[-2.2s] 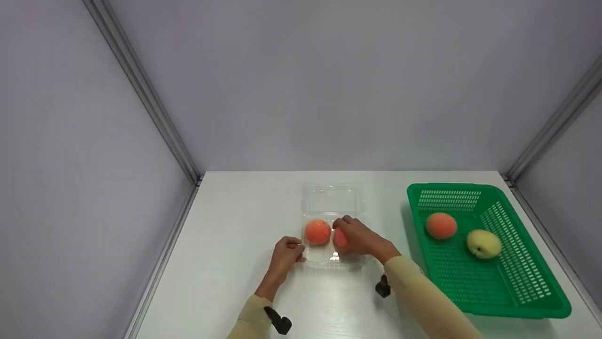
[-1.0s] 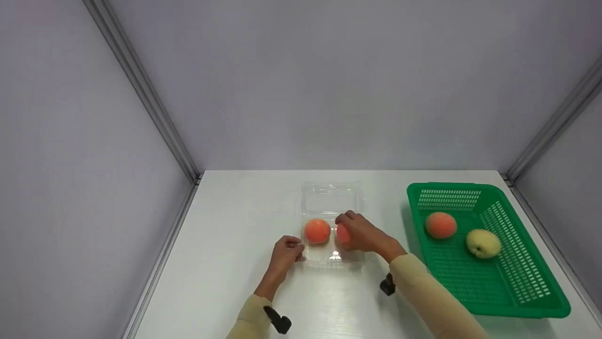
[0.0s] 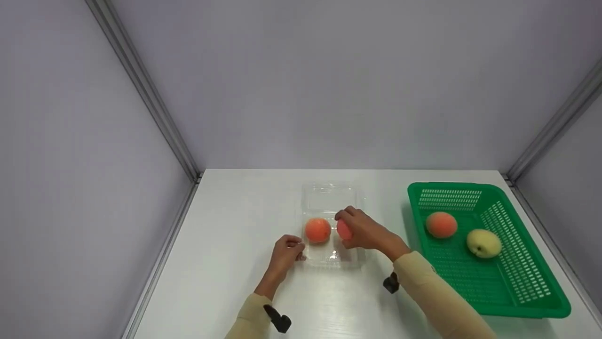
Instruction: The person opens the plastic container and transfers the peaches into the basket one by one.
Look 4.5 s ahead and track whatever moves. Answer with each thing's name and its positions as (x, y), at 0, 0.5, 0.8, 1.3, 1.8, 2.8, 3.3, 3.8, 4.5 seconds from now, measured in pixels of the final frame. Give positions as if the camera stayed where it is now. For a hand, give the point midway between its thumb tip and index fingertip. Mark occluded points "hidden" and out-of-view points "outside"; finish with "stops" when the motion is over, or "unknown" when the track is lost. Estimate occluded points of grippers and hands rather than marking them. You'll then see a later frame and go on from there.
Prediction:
orange-pink peach: (349, 231) (348, 230) (349, 228) (350, 227) (353, 224) (360, 221) (365, 218) (368, 217) (374, 214)
right hand: (340, 230) (339, 229) (340, 229) (341, 228) (344, 225) (350, 223) (355, 220) (359, 218) (365, 215)

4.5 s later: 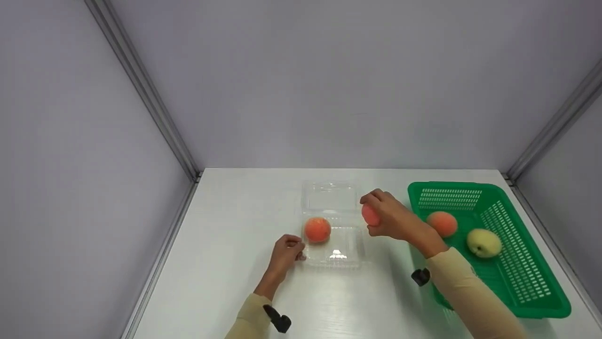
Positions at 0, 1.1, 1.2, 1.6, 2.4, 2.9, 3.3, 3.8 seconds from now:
orange-pink peach: (374, 214) (387, 210) (389, 210) (394, 209) (403, 208) (410, 209) (414, 210) (421, 210)
right hand: (365, 214) (378, 211) (380, 210) (384, 209) (393, 208) (399, 208) (405, 207) (410, 207)

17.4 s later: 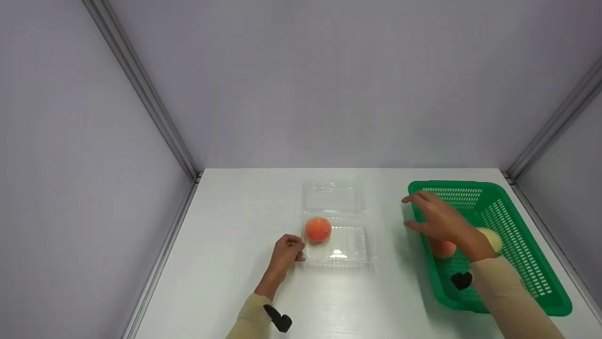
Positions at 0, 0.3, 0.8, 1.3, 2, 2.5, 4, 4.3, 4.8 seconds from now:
right hand: (404, 211) (401, 211) (396, 210) (390, 208) (381, 207) (374, 207) (355, 208) (352, 209) (349, 210)

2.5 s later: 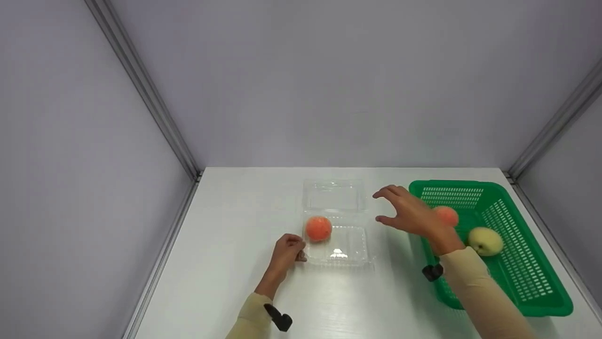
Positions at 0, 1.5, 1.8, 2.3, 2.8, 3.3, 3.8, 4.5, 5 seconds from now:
right hand: (375, 207) (356, 208) (353, 208) (349, 209) (344, 211) (340, 212) (335, 215) (331, 220) (329, 222)

